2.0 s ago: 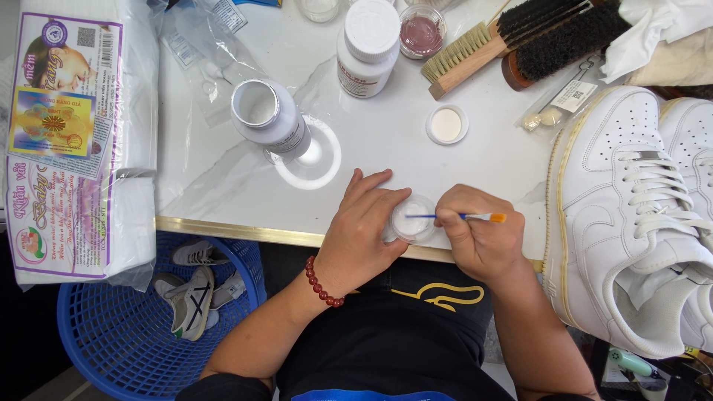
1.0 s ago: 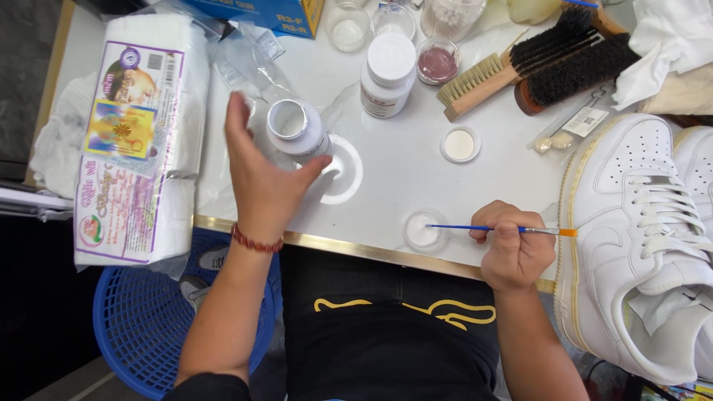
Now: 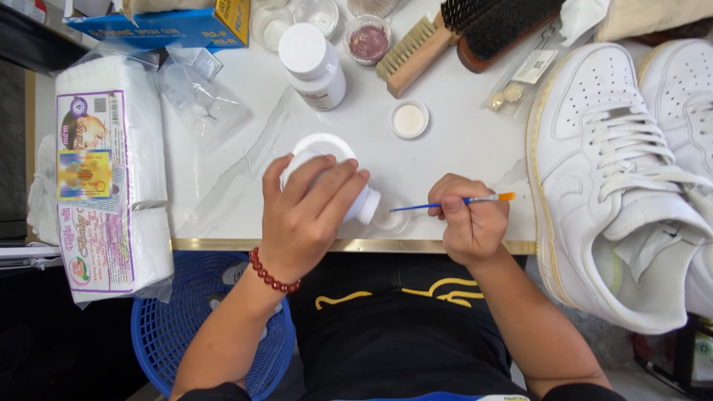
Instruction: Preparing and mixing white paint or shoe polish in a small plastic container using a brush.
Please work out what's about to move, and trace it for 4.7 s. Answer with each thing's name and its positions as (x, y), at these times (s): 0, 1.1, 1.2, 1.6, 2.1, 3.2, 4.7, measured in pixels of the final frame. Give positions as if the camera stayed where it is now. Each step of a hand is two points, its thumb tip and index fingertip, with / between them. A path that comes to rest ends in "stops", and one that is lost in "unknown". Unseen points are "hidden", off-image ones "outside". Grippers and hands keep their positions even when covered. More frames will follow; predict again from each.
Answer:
blue paintbrush: (452, 203) (454, 199) (451, 200) (451, 201) (449, 201) (431, 207) (420, 219)
white plastic bottle: (331, 189) (334, 200) (336, 193) (335, 194) (335, 195) (233, 163) (233, 163)
left hand: (348, 195)/(362, 172) (360, 200)/(371, 189) (353, 192)/(365, 175) (356, 195)/(367, 180) (351, 196)/(363, 178) (290, 206)/(216, 199) (391, 244)/(384, 181)
right hand: (450, 192)/(442, 197) (448, 189)/(441, 194) (446, 190)/(439, 194) (447, 192)/(439, 195) (445, 191)/(438, 193) (412, 199)/(417, 203) (402, 214)/(409, 217)

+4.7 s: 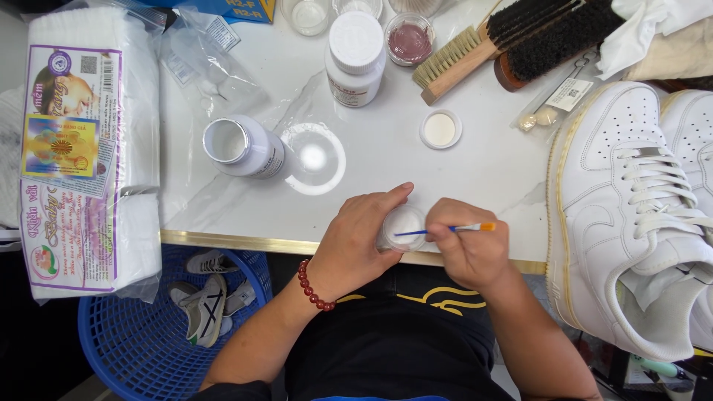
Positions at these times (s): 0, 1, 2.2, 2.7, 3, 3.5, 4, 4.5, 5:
blue paintbrush: (446, 229) (446, 220) (465, 213) (462, 225) (464, 214) (462, 219) (459, 243) (444, 224) (443, 147)
small clear plastic cup: (403, 226) (403, 226) (403, 226) (405, 228) (403, 227) (403, 227) (403, 227) (403, 218) (397, 153)
left hand: (404, 249)/(410, 185) (402, 245)/(406, 184) (402, 246)/(408, 187) (402, 247)/(407, 188) (405, 276)/(398, 239) (456, 342)/(477, 327) (414, 298)/(415, 290) (400, 238)/(410, 169) (386, 175)/(401, 117)
right hand: (428, 222)/(432, 225) (433, 206)/(432, 214) (457, 194)/(453, 205) (452, 210)/(451, 215) (456, 202)/(454, 203) (454, 197)/(452, 202) (442, 217)/(443, 216) (427, 212)/(429, 214) (428, 133)/(433, 145)

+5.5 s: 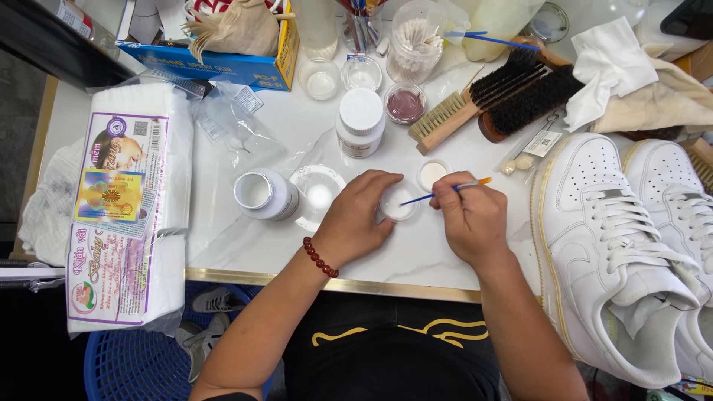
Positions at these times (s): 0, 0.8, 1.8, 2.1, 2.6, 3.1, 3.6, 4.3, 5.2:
blue paintbrush: (446, 190) (442, 191) (429, 188) (429, 188) (429, 188) (429, 188) (429, 188) (429, 188) (425, 201)
small clear plastic cup: (398, 202) (399, 206) (386, 212) (386, 212) (386, 212) (386, 212) (386, 212) (386, 212) (393, 221)
white plastic bottle: (267, 195) (267, 195) (267, 195) (259, 198) (344, 259) (350, 274) (366, 274) (297, 176) (292, 126)
white bottle cap: (432, 174) (432, 174) (436, 179) (452, 248) (348, 272) (362, 269) (374, 285) (294, 162) (285, 110)
left hand: (390, 223)/(401, 178) (390, 226)/(405, 172) (277, 253)/(264, 241) (292, 210)/(233, 172) (357, 286)/(336, 233) (362, 308)/(350, 252) (370, 304)/(356, 253) (326, 199)/(281, 157) (400, 241)/(397, 177)
right hand: (440, 183)/(438, 192) (438, 182)/(434, 172) (427, 194)/(449, 159) (450, 256)/(467, 217) (364, 298)/(334, 256) (350, 291)/(361, 245) (360, 304)/(351, 260) (440, 225)/(438, 202) (417, 194)/(419, 193)

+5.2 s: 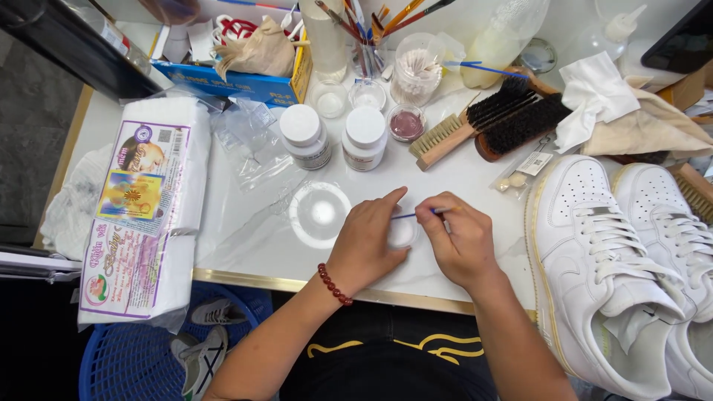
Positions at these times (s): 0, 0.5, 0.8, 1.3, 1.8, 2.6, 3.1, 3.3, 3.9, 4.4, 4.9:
blue paintbrush: (432, 212) (436, 219) (435, 222) (433, 224) (432, 223) (419, 236) (436, 230) (433, 231) stops
left hand: (406, 250)/(406, 188) (397, 255)/(402, 195) (398, 256)/(401, 196) (398, 257)/(404, 199) (397, 259)/(406, 201) (398, 260)/(404, 204) (397, 261)/(404, 206) stops
right hand: (424, 205)/(427, 203) (439, 206)/(439, 213) (431, 211)/(438, 219) (435, 210)/(434, 214) (434, 209)/(434, 215) (406, 234)/(413, 238) (424, 226)/(430, 236) (424, 224)/(433, 235) (426, 225)/(432, 231) (424, 230)/(426, 231) (417, 233)/(422, 238)

